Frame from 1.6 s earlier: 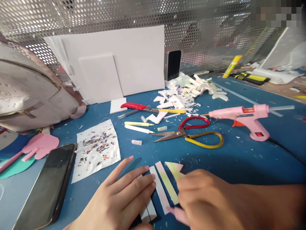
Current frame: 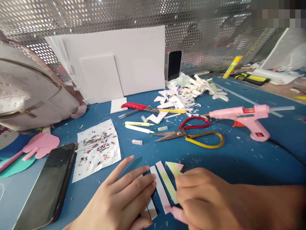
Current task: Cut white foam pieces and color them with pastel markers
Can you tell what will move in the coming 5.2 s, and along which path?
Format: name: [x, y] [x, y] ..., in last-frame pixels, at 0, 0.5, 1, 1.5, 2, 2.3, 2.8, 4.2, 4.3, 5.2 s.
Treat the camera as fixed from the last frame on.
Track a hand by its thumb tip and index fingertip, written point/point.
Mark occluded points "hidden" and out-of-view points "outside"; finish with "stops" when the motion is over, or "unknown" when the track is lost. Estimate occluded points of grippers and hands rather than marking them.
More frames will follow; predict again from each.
pink marker: [182, 216] [182, 222] [210, 221] [209, 210] [210, 208] [213, 217] [214, 218] [205, 205] [207, 210] [147, 130]
left hand: [152, 220]/[155, 186] [152, 219]/[155, 186] [152, 221]/[156, 188] [152, 223]/[156, 188] [152, 223]/[156, 189] [153, 220]/[157, 189] [152, 220]/[156, 188] [154, 218]/[156, 188] [154, 221]/[156, 188] outside/[138, 205]
right hand: [187, 215]/outside outside [183, 207]/[200, 221] [183, 202]/[202, 213] [185, 200]/[202, 212] [187, 201]/[207, 214] [187, 210]/[205, 223] [183, 191]/[198, 207] [185, 197]/[202, 215] [148, 134]/[156, 136]

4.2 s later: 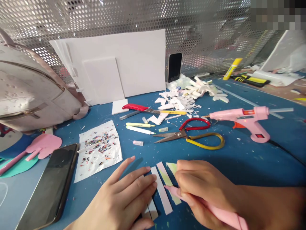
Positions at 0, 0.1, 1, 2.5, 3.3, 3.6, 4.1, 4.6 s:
pink marker: [206, 205] [208, 210] [148, 132] [136, 138] stops
white marker with green end: [140, 130] [140, 130] [140, 130] [210, 204] [196, 201] [197, 194] [200, 206] [201, 207]
left hand: [155, 218]/[157, 188] [155, 221]/[157, 188] outside/[140, 204] [140, 198]/[158, 182] stops
right hand: [184, 192]/[198, 207] [186, 197]/[203, 215] [149, 135]/[157, 137] [173, 201]/[176, 198] [175, 187]/[187, 197] [175, 180]/[187, 191] [178, 189]/[190, 203] [179, 190]/[193, 202]

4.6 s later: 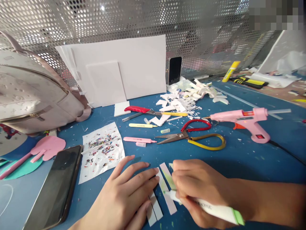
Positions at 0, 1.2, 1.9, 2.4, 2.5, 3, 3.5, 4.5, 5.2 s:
white marker with green end: [206, 206] [202, 200] [200, 197] [199, 191] [200, 204] [200, 203] [206, 206] [208, 178] [150, 135]
left hand: [145, 197]/[161, 182] [145, 196]/[159, 181] [143, 193]/[159, 179] [144, 193]/[159, 179] [143, 195]/[160, 180] [143, 194]/[159, 181] [143, 194]/[159, 179] [143, 193]/[160, 179] [138, 196]/[155, 191]
right hand: [183, 190]/[197, 200] [180, 187]/[192, 198] [179, 185]/[194, 194] [177, 182]/[191, 190] [180, 187]/[194, 198] [179, 187]/[193, 198] [182, 188]/[196, 201] [187, 171]/[185, 171] [155, 137]/[164, 137]

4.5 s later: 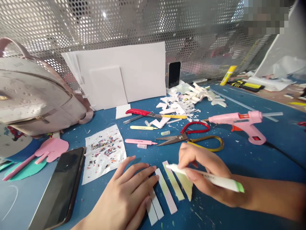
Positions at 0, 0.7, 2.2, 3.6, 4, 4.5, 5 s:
white marker with green end: [206, 177] [150, 137] [146, 139] stops
pastel yellow marker: [143, 128] [143, 128] [193, 183] [195, 183] [194, 184] [195, 184] [193, 187]
left hand: [145, 193]/[161, 179] [140, 195]/[156, 191] [146, 193]/[159, 179] [168, 206]/[158, 158] stops
right hand: [186, 171]/[185, 171] [156, 139]/[165, 139] [175, 180]/[185, 183] [176, 180]/[185, 183] [176, 178]/[187, 183] [177, 177]/[188, 183] [174, 178]/[184, 184]

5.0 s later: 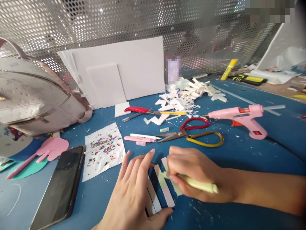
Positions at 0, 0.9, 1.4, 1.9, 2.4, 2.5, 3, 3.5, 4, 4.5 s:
pastel yellow marker: [190, 182] [186, 178] [185, 174] [185, 176] [184, 176] [183, 174] [182, 172] [188, 173] [190, 176] [191, 174]
right hand: [172, 173]/[182, 179] [169, 169]/[178, 175] [168, 168]/[176, 173] [168, 169]/[176, 175] [167, 170]/[174, 174] [167, 170]/[174, 175] [166, 169]/[174, 173] [172, 165]/[182, 170] [173, 167]/[183, 173] [173, 164]/[182, 171]

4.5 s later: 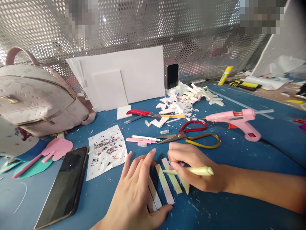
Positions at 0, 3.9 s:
white marker with green end: [146, 138] [148, 126]
pastel yellow marker: [189, 171] [145, 154]
left hand: [165, 197]/[156, 153] outside/[169, 224]
right hand: [173, 163]/[182, 170] [148, 136]/[152, 131]

